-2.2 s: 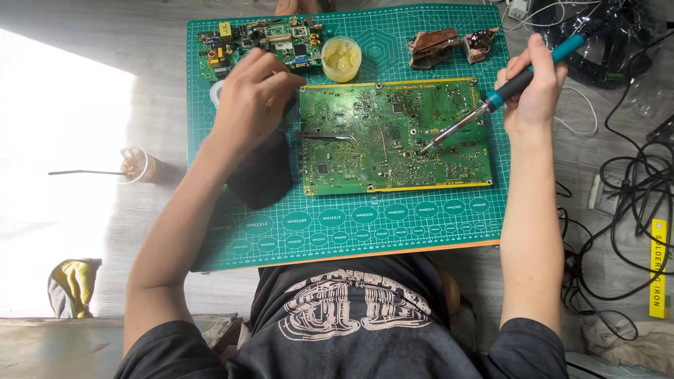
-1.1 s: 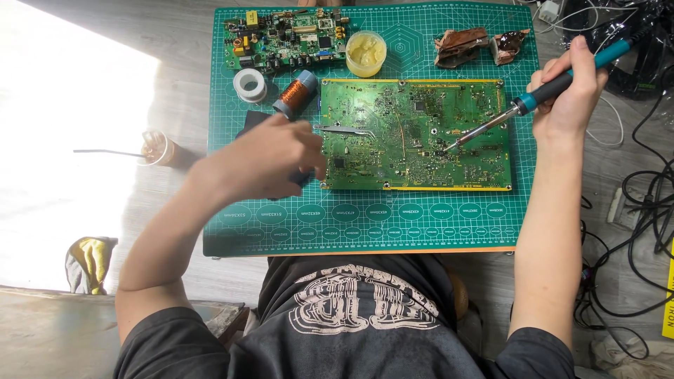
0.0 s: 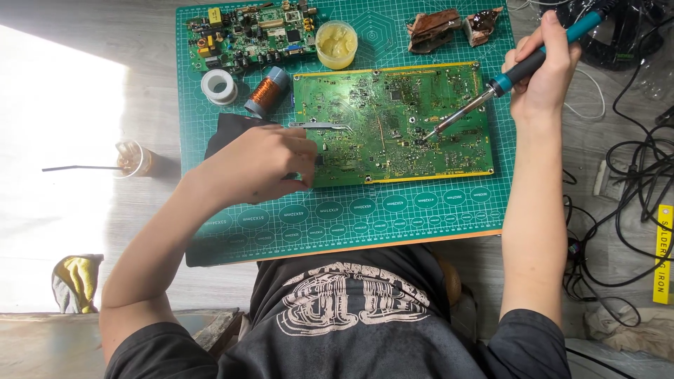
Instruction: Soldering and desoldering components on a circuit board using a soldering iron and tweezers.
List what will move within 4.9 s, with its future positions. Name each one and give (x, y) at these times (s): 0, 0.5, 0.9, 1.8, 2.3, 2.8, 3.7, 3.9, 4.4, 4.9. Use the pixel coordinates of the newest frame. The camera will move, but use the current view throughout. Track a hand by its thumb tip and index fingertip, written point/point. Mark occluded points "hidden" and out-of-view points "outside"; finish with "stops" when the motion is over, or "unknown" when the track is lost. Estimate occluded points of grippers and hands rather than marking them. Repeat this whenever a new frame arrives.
teal and black soldering iron: (508, 80) (499, 84) (497, 85) (485, 93) stops
left hand: (300, 187)/(302, 183) (373, 156)/(375, 151) (381, 170)/(386, 167) (384, 176)/(387, 168) (388, 173)/(385, 168) stops
right hand: (553, 21)/(531, 64) (536, 25)/(519, 65) (533, 26)/(514, 68) (511, 35)/(497, 72) (507, 37)/(494, 71) (505, 37)/(492, 72) (503, 38)/(489, 73) (505, 36)/(493, 70) stops

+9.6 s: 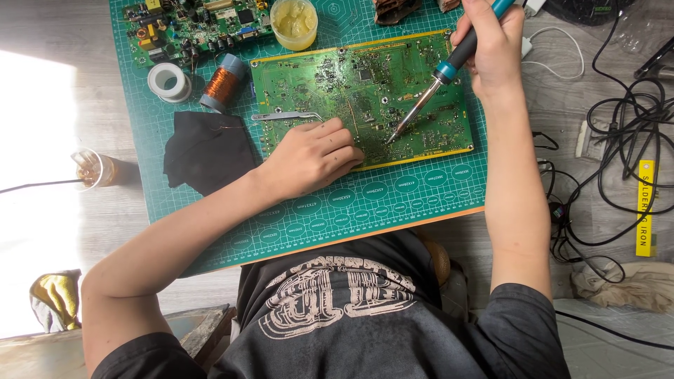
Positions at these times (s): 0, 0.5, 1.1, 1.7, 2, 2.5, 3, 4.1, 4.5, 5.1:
teal and black soldering iron: (451, 65) (451, 66) (451, 65) (470, 47) stops
left hand: (357, 160)/(357, 153) (357, 161)/(357, 154) (357, 160)/(357, 154) (354, 161)/(357, 154) (356, 162)/(357, 154) (356, 163)/(358, 156) (338, 164)/(344, 153) (341, 152)/(349, 144) (338, 148)/(348, 141) (339, 136)/(344, 128)
right hand: outside/(464, 29) outside/(463, 27) outside/(465, 29) outside/(497, 17) outside/(502, 14) outside/(504, 12) outside/(503, 15) outside/(503, 16) outside/(502, 18) outside/(498, 21)

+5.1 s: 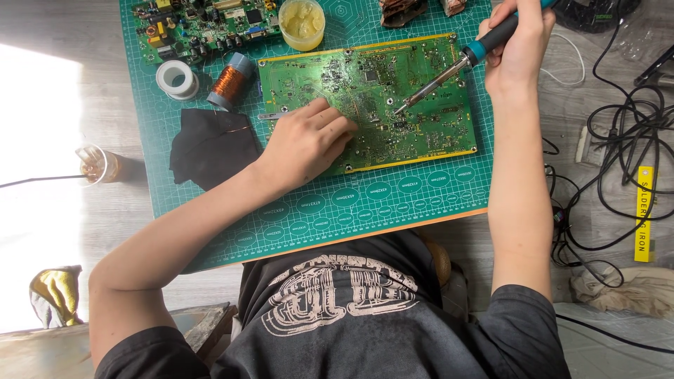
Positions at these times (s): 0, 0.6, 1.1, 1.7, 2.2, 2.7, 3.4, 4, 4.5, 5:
teal and black soldering iron: (480, 47) (481, 47) (482, 47) (482, 47) (482, 46) (480, 47) (482, 46) (463, 54) (435, 71) (433, 72)
curved metal tweezers: (283, 115) (269, 120) (268, 115) stops
left hand: (344, 135)/(350, 127) (346, 132)/(348, 124) (345, 128)/(348, 121) (345, 132)/(346, 123) (345, 131)/(343, 124) (346, 129)/(346, 122) (344, 128)/(350, 123) (332, 143)/(339, 135) (314, 156)/(319, 148) (312, 150)/(312, 149)
right hand: outside/(504, 23) outside/(511, 15) outside/(511, 19) outside/(512, 23) outside/(508, 27) outside/(512, 21) outside/(513, 20) outside/(487, 25) (459, 7)/(449, 43) (455, 11)/(446, 48)

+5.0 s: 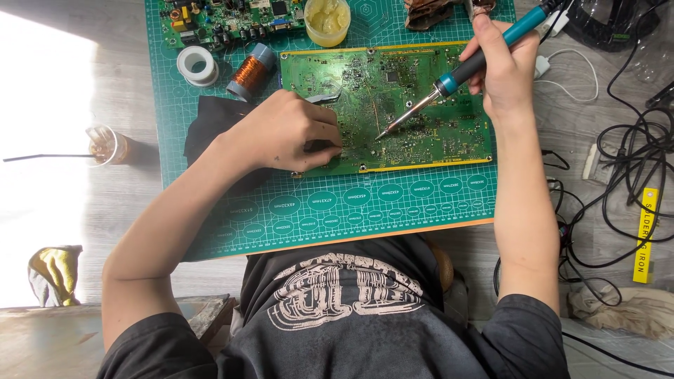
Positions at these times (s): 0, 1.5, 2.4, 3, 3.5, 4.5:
teal and black soldering iron: (455, 79) (479, 68) (483, 61) (486, 61) (488, 61) (467, 80)
white spool of solder wire: (197, 65) (197, 65) (197, 67) (199, 80) (202, 94) (242, 115)
left hand: (331, 147)/(331, 145) (249, 61)/(252, 55) (206, 76)/(185, 46) (209, 64)/(212, 61) (216, 79)/(214, 68) (351, 133)/(345, 129)
right hand: (484, 21)/(470, 57) (529, 3)/(513, 31) outside/(517, 28) outside/(518, 35) outside/(520, 31) (510, 18)/(489, 53)

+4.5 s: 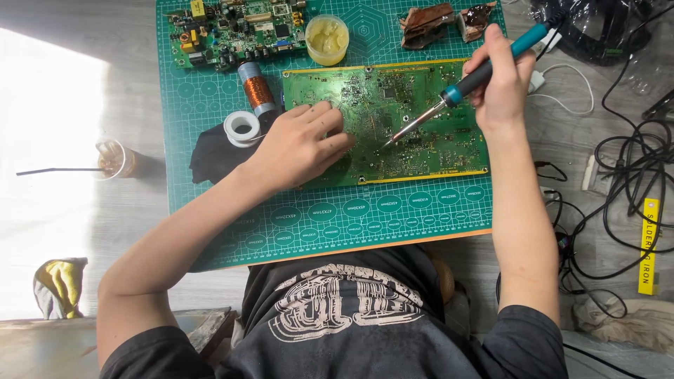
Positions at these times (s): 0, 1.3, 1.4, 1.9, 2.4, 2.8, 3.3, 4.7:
white spool of solder wire: (242, 127) (245, 127) (245, 127) (244, 127) (245, 126) (244, 127) (245, 127) (192, 101)
left hand: (347, 143)/(342, 139) (347, 146)/(349, 138) (347, 146)/(348, 138) (346, 145)/(348, 137) (346, 145)/(349, 136) (348, 146)/(350, 137) (343, 137)/(340, 133) (197, 110)/(184, 75)
right hand: (500, 30)/(481, 64) (482, 35)/(466, 71) (482, 35)/(467, 71) (487, 33)/(470, 69) (483, 35)/(467, 70) (484, 34)/(468, 69) (486, 33)/(469, 69) (510, 20)/(491, 58)

